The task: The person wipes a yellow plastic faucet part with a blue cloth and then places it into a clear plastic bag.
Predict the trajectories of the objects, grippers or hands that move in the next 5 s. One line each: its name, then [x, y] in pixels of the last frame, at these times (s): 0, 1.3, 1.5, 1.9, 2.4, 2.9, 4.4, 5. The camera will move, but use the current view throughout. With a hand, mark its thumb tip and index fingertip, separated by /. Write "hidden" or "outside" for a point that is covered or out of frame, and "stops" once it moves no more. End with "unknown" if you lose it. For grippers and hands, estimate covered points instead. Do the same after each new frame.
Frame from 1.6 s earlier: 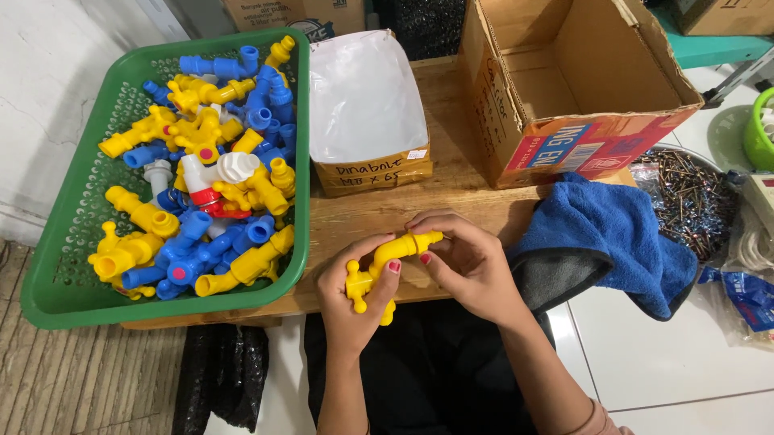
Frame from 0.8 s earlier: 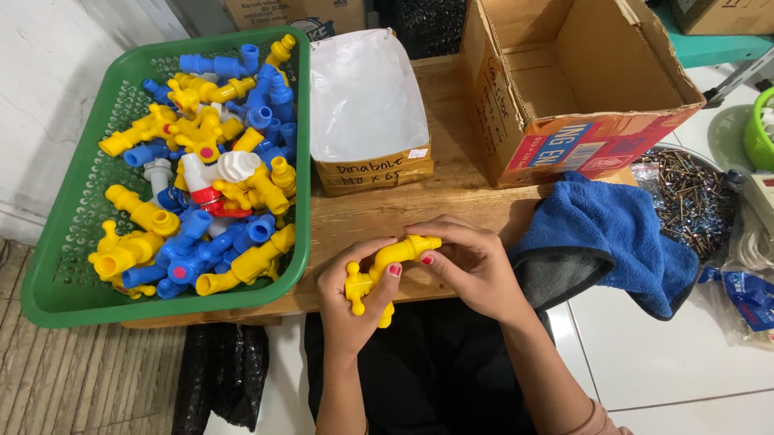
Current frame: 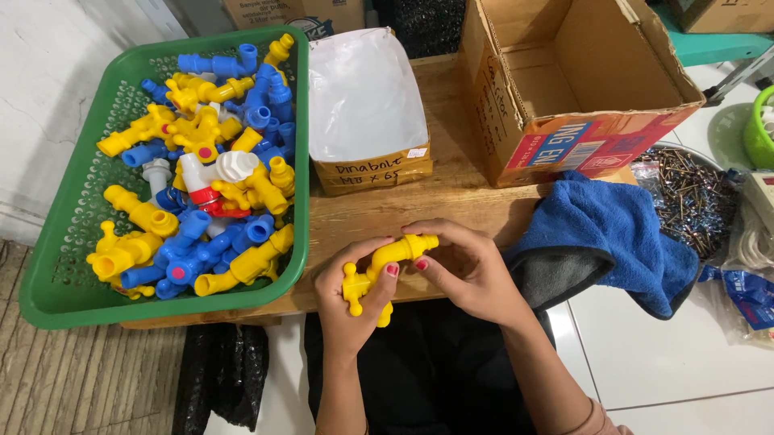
right hand: [416, 261]/[404, 235] [413, 243]/[397, 230] [419, 263]/[406, 231] [408, 268]/[403, 220] [411, 267]/[406, 225] [413, 266]/[409, 227] [399, 272]/[406, 246] [413, 253]/[406, 249]

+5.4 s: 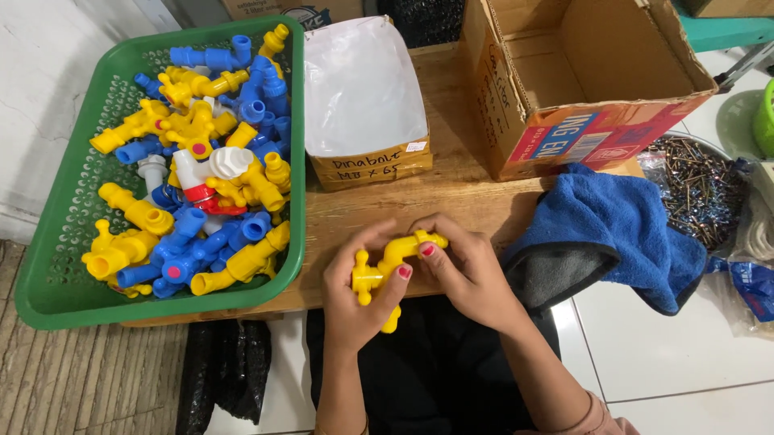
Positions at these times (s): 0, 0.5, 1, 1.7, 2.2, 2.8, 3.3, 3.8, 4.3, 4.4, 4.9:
yellow plastic faucet: [387, 268] [399, 226] [397, 239] [412, 237] stops
clear plastic bag: hidden hidden hidden [355, 86] [353, 131] [461, 351] [446, 398] [434, 374] [464, 386] [474, 402] [436, 327]
left hand: [407, 267]/[389, 225] [395, 245]/[379, 197] [372, 240]/[362, 199] [366, 166]/[350, 137] [356, 168]/[359, 135] [399, 314]/[403, 304] [433, 325]/[426, 319] [438, 304]/[437, 301] [427, 318]/[429, 311] [430, 319]/[422, 324] [363, 279]/[366, 281]
right hand: [422, 241]/[407, 241] [447, 210]/[449, 205] [425, 223]/[424, 201] [383, 144]/[369, 131] [411, 118]/[379, 114] [473, 204]/[440, 215] [488, 350]/[465, 324] [465, 381]/[456, 342] [480, 386]/[492, 371] [478, 376]/[486, 361] [442, 230]/[407, 208]

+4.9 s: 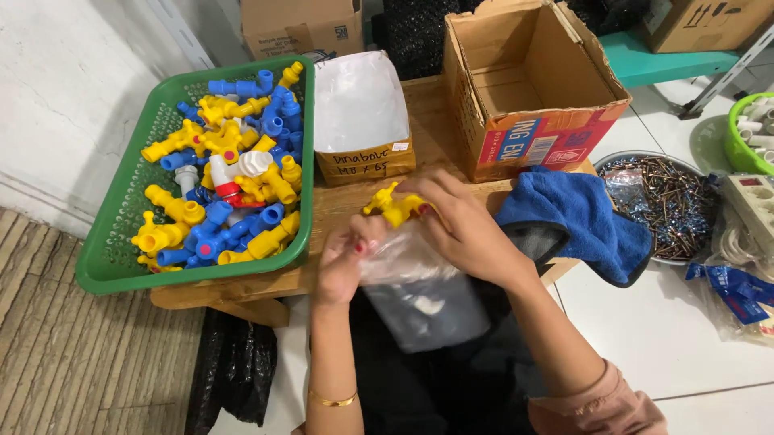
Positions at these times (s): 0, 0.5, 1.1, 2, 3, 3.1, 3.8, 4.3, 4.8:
yellow plastic faucet: [397, 208] [405, 223] [403, 198] [405, 211] [381, 218] [381, 220] [388, 238] [376, 255] [391, 244]
clear plastic bag: [418, 290] [384, 295] [401, 271] [396, 273] [406, 291] [409, 295] [400, 302] [390, 319] [401, 292]
left hand: [357, 247]/[361, 254] [338, 257]/[348, 266] [374, 239]/[381, 247] [393, 213]/[399, 220] [358, 201]/[367, 208] [360, 203]/[370, 210] [371, 209]/[380, 218] [352, 223]/[364, 237] [361, 221]/[367, 229]
right hand: [420, 207]/[392, 189] [403, 242]/[390, 191] [402, 210]/[419, 165] [416, 229]/[409, 193] [412, 229]/[404, 205] [418, 230]/[410, 210] [426, 234]/[427, 219] [412, 239]/[403, 231] [402, 251]/[403, 236]

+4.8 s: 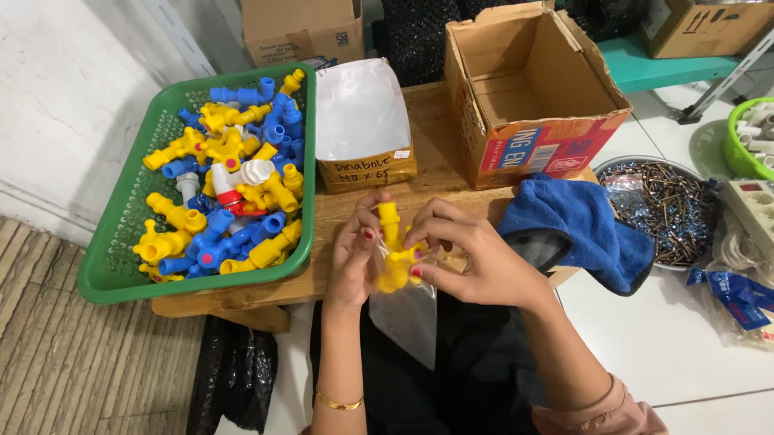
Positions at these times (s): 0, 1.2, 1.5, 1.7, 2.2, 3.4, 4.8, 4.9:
yellow plastic faucet: [395, 254] [412, 278] [424, 291] [410, 283] [434, 292] [393, 246] [398, 249] [393, 254]
clear plastic bag: [405, 302] [426, 324] [434, 326] [409, 310] [434, 305] [383, 223] [369, 228] [367, 230]
left hand: [366, 230]/[371, 238] [420, 252]/[414, 247] [384, 250]/[390, 259] [376, 241]/[382, 248] [382, 248]/[419, 237] [379, 220]/[383, 214] [323, 216]/[325, 210] [321, 228]/[319, 219]
right hand: [408, 262]/[409, 247] [419, 282]/[403, 279] [433, 259]/[420, 251] [433, 252]/[420, 245] [435, 235]/[422, 237] [410, 234]/[401, 214] [436, 224]/[428, 213] [453, 221]/[437, 229]

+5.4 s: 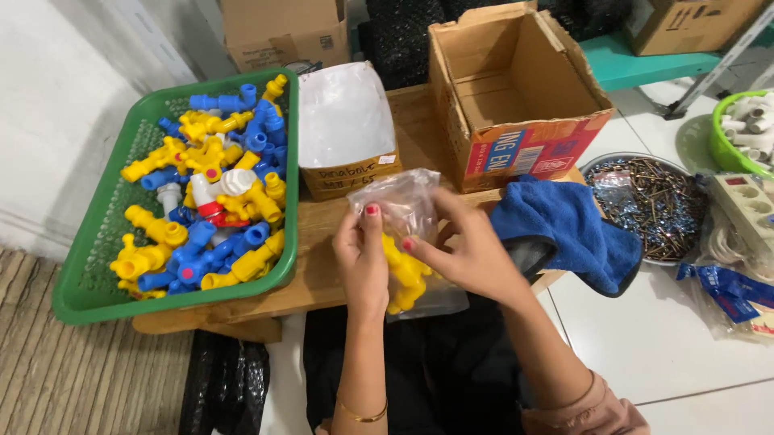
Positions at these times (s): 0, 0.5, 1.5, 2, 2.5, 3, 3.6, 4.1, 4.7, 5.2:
yellow plastic faucet: [403, 272] [410, 259] [404, 296] [393, 307] [370, 306] [417, 271] [407, 244] [399, 243] [410, 245] [424, 234]
clear plastic bag: [408, 245] [420, 238] [418, 271] [409, 288] [389, 288] [428, 251] [420, 229] [423, 222] [427, 226] [424, 214]
left hand: [379, 210]/[381, 200] [396, 233]/[399, 220] [396, 253]/[401, 246] [396, 260]/[402, 220] [387, 252]/[401, 203] [332, 237]/[417, 223] [377, 228]/[384, 235] [368, 211]/[375, 219] [367, 229]/[360, 234] [390, 242]/[318, 188]
right hand: [405, 239]/[413, 203] [430, 207]/[430, 213] [464, 195]/[454, 206] [455, 210]/[456, 227] [425, 266]/[426, 255] [417, 196]/[450, 242] [497, 169]/[480, 195] [492, 202]/[499, 230] [482, 204]/[483, 208] [411, 185]/[408, 189]

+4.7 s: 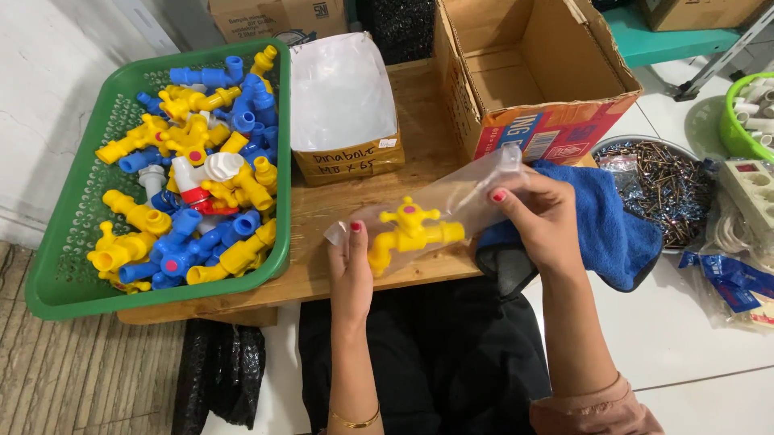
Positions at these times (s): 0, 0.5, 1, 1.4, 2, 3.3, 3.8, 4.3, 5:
yellow plastic faucet: [410, 236] [428, 229] [405, 201] [407, 261] [386, 223] stops
clear plastic bag: [429, 215] [430, 209] [408, 210] [398, 274] [386, 244] [382, 243] stops
left hand: [364, 219]/[357, 222] [390, 238]/[310, 176] [382, 221]/[381, 223] [375, 331]/[382, 340] [370, 301]/[369, 308] [361, 309]/[369, 314] [361, 305]/[363, 307] [367, 304]/[363, 303] [373, 310]/[369, 294]
right hand: [489, 193]/[490, 197] [415, 176]/[412, 180] [432, 220]/[441, 189] [460, 326]/[441, 320] [439, 299]/[422, 296] [448, 279]/[434, 274] [429, 317]/[423, 308] [417, 298]/[402, 285] [436, 288]/[413, 279]

